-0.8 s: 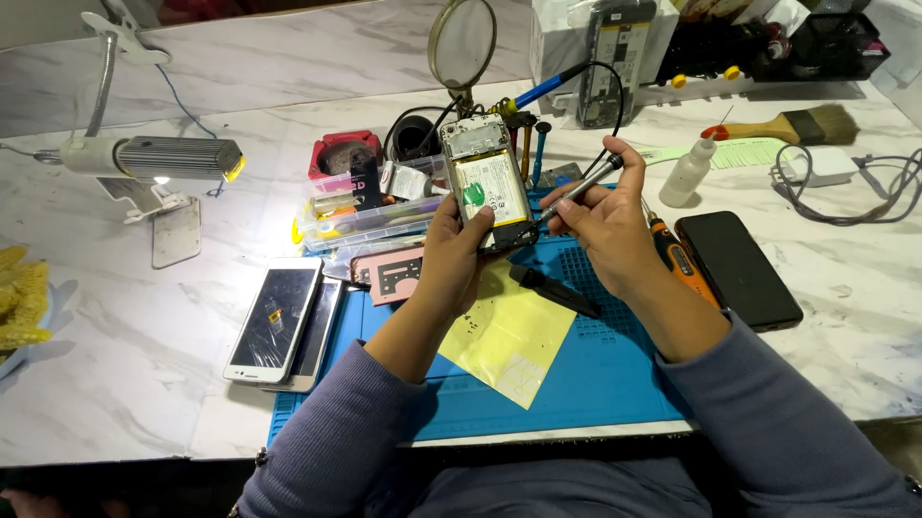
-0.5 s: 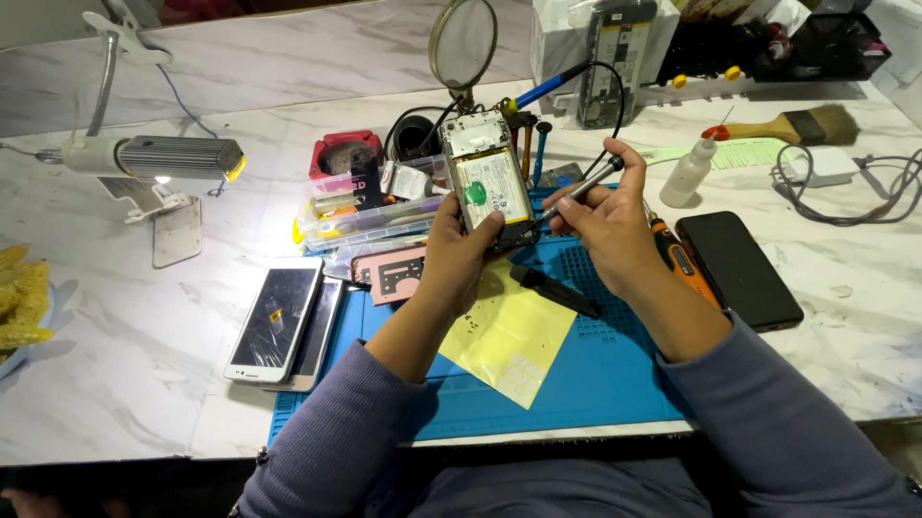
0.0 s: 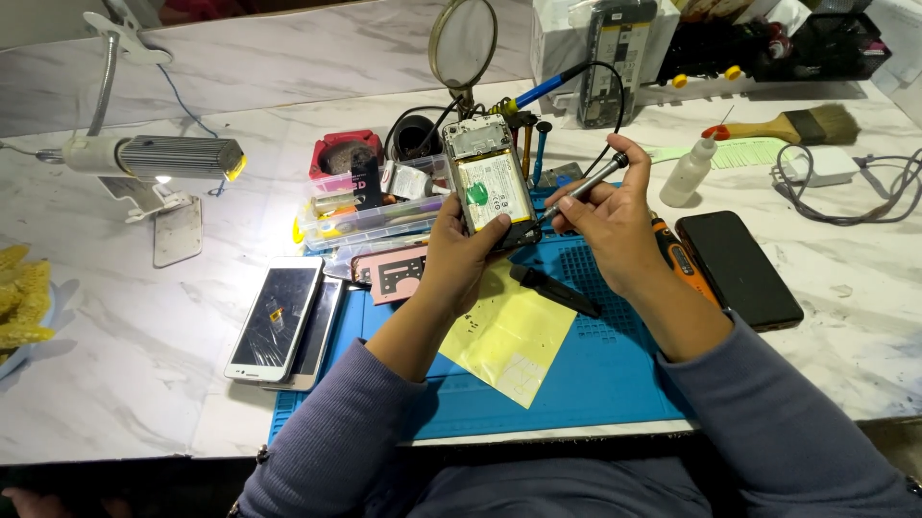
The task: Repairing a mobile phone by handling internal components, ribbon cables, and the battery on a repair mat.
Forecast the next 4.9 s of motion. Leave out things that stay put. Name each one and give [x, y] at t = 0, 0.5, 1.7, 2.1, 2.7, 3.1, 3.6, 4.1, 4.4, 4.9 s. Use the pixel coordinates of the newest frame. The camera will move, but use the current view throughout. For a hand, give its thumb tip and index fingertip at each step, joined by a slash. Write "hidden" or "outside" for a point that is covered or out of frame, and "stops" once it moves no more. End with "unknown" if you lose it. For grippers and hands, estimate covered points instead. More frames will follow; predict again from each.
opened phone with exposed battery: [491, 183] [492, 184] [503, 192] [499, 189] [469, 162] [464, 159] [466, 158] [475, 161] [475, 161] [459, 151]
silver precision screwdriver: [583, 187] [587, 187] [558, 229] [567, 225] [553, 226] [548, 229] [542, 232] [539, 232] [541, 231] [517, 273]
left hand: [510, 213]/[490, 195] [509, 214]/[491, 197] [515, 224]/[500, 203] [510, 220]/[496, 200] [483, 212]/[453, 176] [477, 211]/[453, 174] [478, 213]/[458, 175] [482, 214]/[463, 176] [483, 215]/[467, 179] [467, 208]/[450, 175]
right hand: [564, 201]/[611, 140] [565, 199]/[614, 134] [543, 242]/[562, 197] [553, 234]/[575, 188] [543, 227]/[561, 234] [542, 230]/[564, 235] [542, 231]/[560, 240] [543, 234]/[554, 243] [539, 237]/[559, 244] [520, 274]/[517, 263]

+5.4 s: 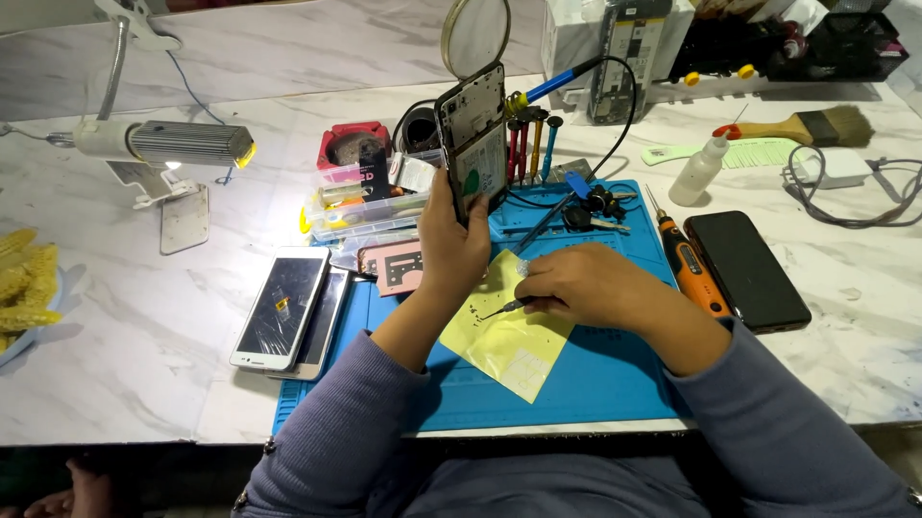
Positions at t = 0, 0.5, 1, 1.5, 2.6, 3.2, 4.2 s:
silver precision screwdriver: [524, 301] [518, 310] [520, 303] [522, 305] [578, 216] stops
left hand: [479, 197]/[461, 165] [480, 200]/[462, 166] [482, 203]/[463, 169] [488, 203]/[470, 169] [476, 192]/[452, 160] [485, 195]/[462, 163] [498, 208]/[481, 174]
right hand: [521, 310]/[525, 298] [518, 317]/[524, 308] [522, 311]/[526, 303] [522, 311]/[527, 302] [567, 218]/[572, 210] stops

